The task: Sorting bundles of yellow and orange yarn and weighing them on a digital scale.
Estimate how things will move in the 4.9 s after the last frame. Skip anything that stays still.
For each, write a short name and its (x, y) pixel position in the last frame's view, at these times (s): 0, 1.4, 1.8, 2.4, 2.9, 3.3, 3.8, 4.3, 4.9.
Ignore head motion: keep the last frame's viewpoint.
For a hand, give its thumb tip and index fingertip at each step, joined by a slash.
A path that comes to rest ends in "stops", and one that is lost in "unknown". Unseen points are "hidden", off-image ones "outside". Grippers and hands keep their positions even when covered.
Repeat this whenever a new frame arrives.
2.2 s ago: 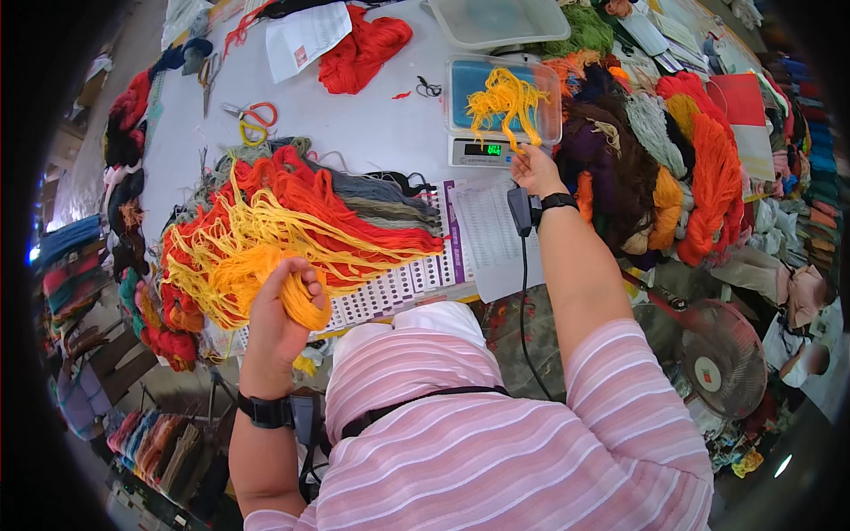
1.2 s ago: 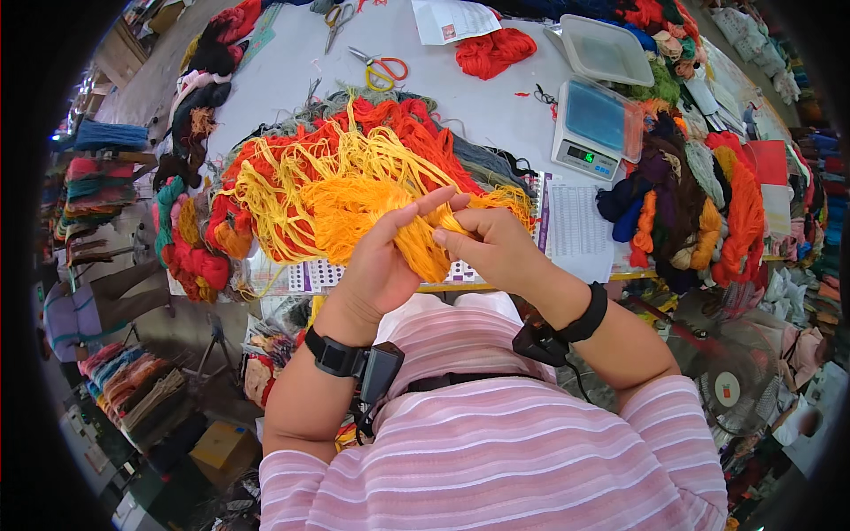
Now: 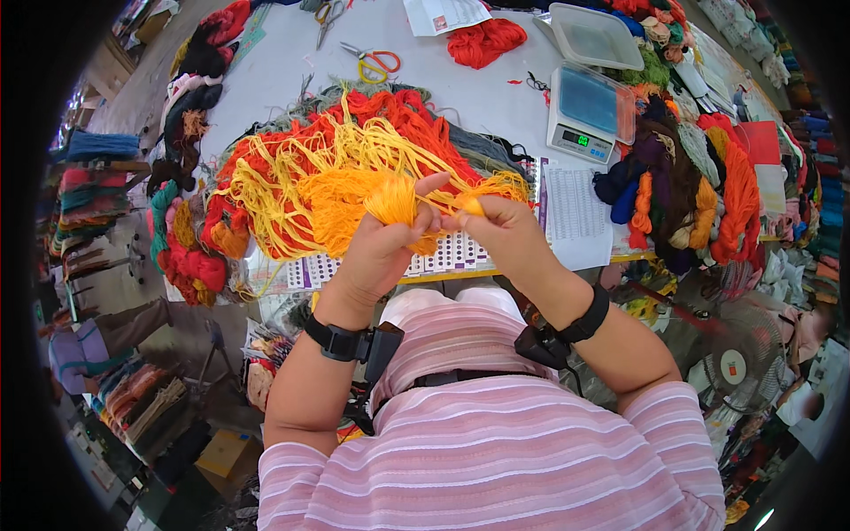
large yellow-orange yarn skein: (372, 206) (377, 216) (382, 212) (390, 197) (389, 200) (334, 224) (266, 240) (277, 219) (371, 179)
small yellow-orange yarn bundle: (486, 194) (458, 198) (459, 197) (461, 196) (462, 195) (596, 198) (669, 243) (726, 168) (600, 96)
left hand: (426, 227)/(440, 176) (373, 185)/(422, 168) (404, 186)/(463, 172) (420, 210)/(445, 172) (432, 216)/(451, 189) (202, 234)/(205, 243) (150, 264)/(149, 266) (191, 188)/(199, 177) (411, 187)/(420, 188)
right hand: (461, 218)/(462, 235) (465, 223)/(475, 210) (451, 240)/(453, 230) (448, 220)/(451, 205) (464, 213)/(465, 212) (686, 192)/(687, 198) (765, 231)/(761, 229) (804, 135)/(794, 123) (644, 88)/(640, 91)

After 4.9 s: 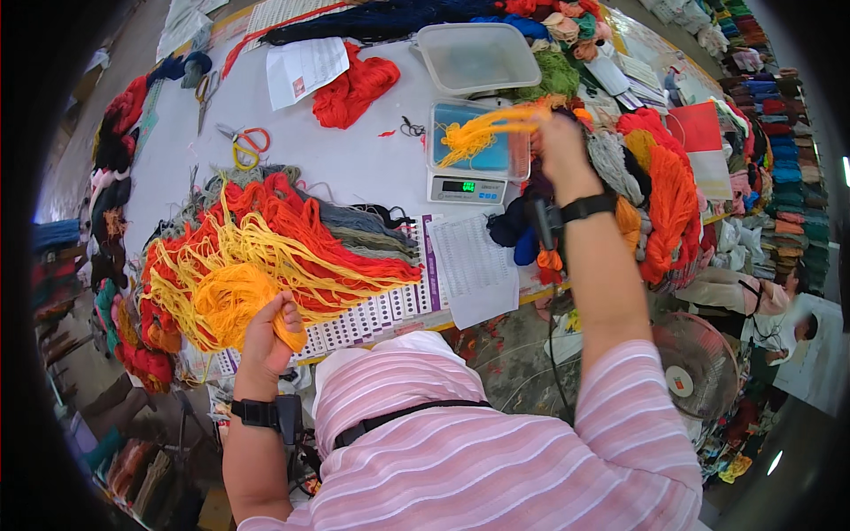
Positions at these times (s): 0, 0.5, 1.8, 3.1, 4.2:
large yellow-orange yarn skein: (242, 300) (256, 294) (252, 324) (224, 356) (231, 358)
small yellow-orange yarn bundle: (485, 130) (472, 147) (393, 242) (309, 319) (362, 286)
left hand: (279, 298)/(287, 296) (278, 289)/(287, 290) (272, 301)/(306, 274) (233, 344)/(263, 320) (229, 345)/(248, 319)
right hand: (535, 113)/(531, 117) (514, 199)/(508, 201) (311, 321)/(306, 307) (280, 368)/(289, 359) (341, 293)/(328, 295)

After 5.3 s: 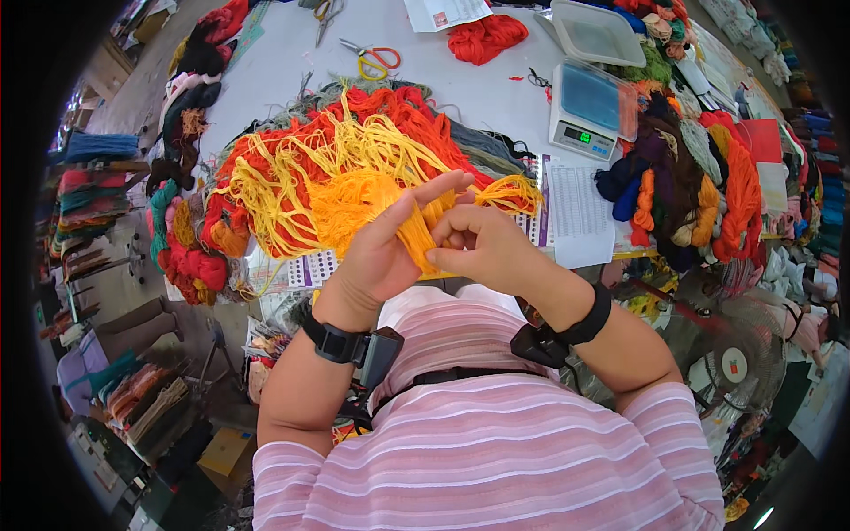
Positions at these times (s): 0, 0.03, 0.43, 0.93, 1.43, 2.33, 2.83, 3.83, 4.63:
large yellow-orange yarn skein: (375, 212) (375, 212) (376, 208) (376, 219) (291, 238) (350, 188) (382, 175) (434, 169) (396, 193)
small yellow-orange yarn bundle: (502, 194) (502, 193) (508, 193) (477, 202) (631, 228) (706, 83) (589, 108) (585, 105) (487, 164)
left hand: (405, 188)/(460, 176) (405, 190)/(458, 176) (423, 245)/(444, 186) (395, 253)/(435, 233) (162, 236)/(164, 239) (367, 165)/(379, 168) (397, 165)/(410, 168) (424, 169)/(446, 169) (427, 175)/(466, 157)
right hand: (435, 262)/(441, 249) (436, 260)/(442, 248) (450, 235)/(453, 231) (496, 209)/(497, 221) (735, 233)/(733, 234) unknown

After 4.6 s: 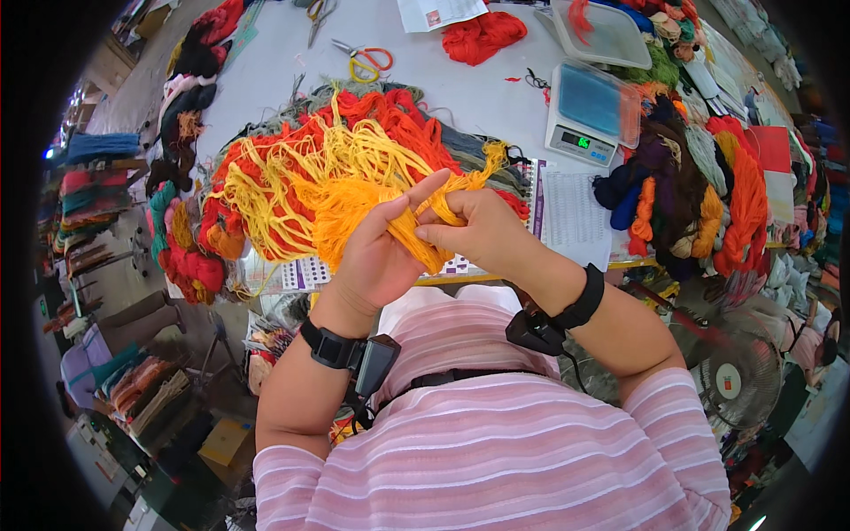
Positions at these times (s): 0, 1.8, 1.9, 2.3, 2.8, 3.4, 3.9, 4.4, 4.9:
large yellow-orange yarn skein: (369, 216) (341, 226) (341, 226) (341, 234) (348, 238) (354, 245) (341, 229) (349, 227) (372, 217)
small yellow-orange yarn bundle: (465, 183) (442, 195) (442, 195) (452, 221) (657, 188) (432, 190) (449, 212) (462, 226) hidden
left hand: (399, 199)/(443, 177) (391, 236)/(405, 195) (389, 236)/(404, 194) (366, 268)/(416, 253) (318, 210)/(339, 191) (343, 222)/(380, 203) (279, 186)/(281, 197) (299, 197)/(327, 157) (362, 196)/(386, 145)
right hand: (424, 234)/(427, 228) (411, 240)/(411, 239) (412, 241)/(411, 239) (482, 269)/(472, 263) (693, 190)/(681, 179) (425, 184)/(414, 201) (505, 260)/(508, 250) (570, 216)/(568, 193) (407, 256)/(416, 235)

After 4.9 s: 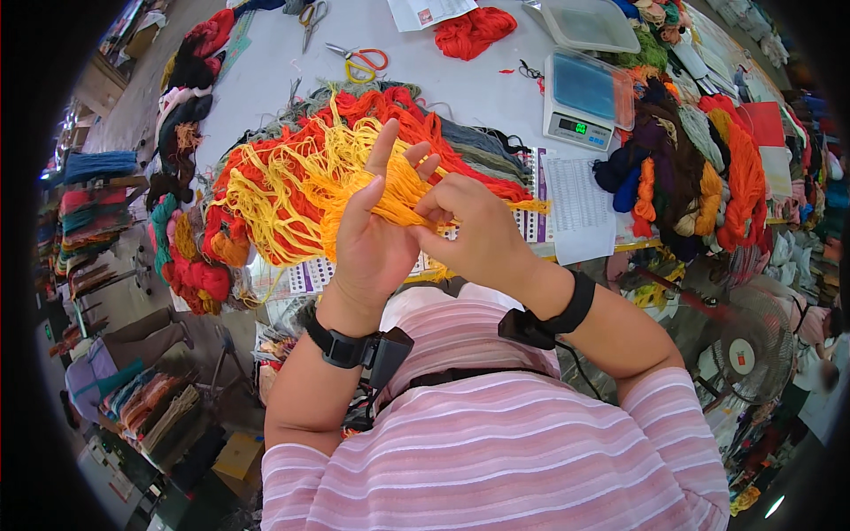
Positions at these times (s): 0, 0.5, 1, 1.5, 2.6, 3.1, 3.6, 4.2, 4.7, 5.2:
large yellow-orange yarn skein: (382, 202) (368, 207) (370, 201) (393, 217) (309, 215) (351, 200) (364, 196) (426, 182) (430, 186) (407, 201)
small yellow-orange yarn bundle: hidden hidden hidden (465, 179) (710, 137) (617, 65) (584, 96) (584, 96) (599, 97) (510, 159)
left hand: (373, 177)/(392, 131) (426, 228)/(416, 158) (393, 233)/(415, 156) (431, 214)/(462, 209) (255, 195)/(255, 208) (340, 181)/(348, 191) (338, 171)/(346, 179) (399, 158)/(418, 163) (415, 160)/(434, 164) (468, 173)/(481, 164)
right hand: (418, 240)/(426, 218) (437, 222)/(441, 221) (443, 206)/(440, 205) (474, 184)/(466, 196) (793, 114)/(781, 106) (673, 49)/(671, 58) (612, 151)/(604, 154) (604, 140)/(602, 141) (617, 136)/(617, 137) (495, 212)/(488, 216)

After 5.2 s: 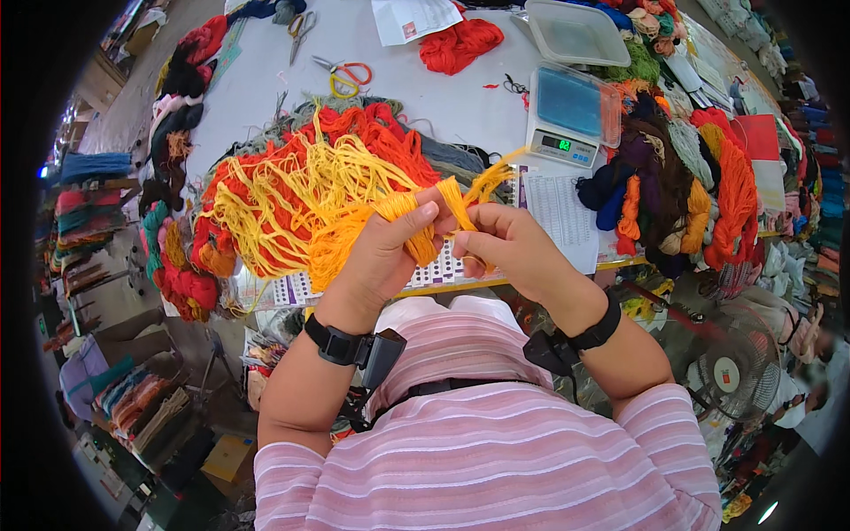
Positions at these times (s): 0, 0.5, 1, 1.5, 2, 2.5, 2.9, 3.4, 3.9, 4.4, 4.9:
large yellow-orange yarn skein: (372, 232) (338, 248) (339, 246) (340, 249) (340, 258) (342, 259) (341, 266) (342, 269) (343, 269) (348, 256) (347, 245)
small yellow-orange yarn bundle: (475, 189) (427, 210) (426, 213) (433, 217) (498, 194) (461, 210) (445, 205) (471, 211) (434, 212) (442, 208) (441, 206)
left hand: (431, 205)/(447, 193) (416, 238)/(411, 185) (409, 237)/(413, 193) (409, 242)/(422, 202) (380, 268)/(420, 265) (332, 220)/(396, 203) (330, 239)/(392, 221) (318, 230)/(370, 219) (303, 222)/(341, 222) (322, 211)/(383, 199) (390, 274)/(402, 204)
right hand: (459, 243)/(453, 246) (428, 251)/(413, 257) (431, 250)/(418, 257) (432, 255)/(429, 258) (606, 163)/(606, 172) (458, 233)/(443, 222) (406, 227)/(425, 234) (488, 187)/(472, 191) (428, 246)/(442, 245) (389, 281)/(398, 263) (407, 267)/(414, 258)

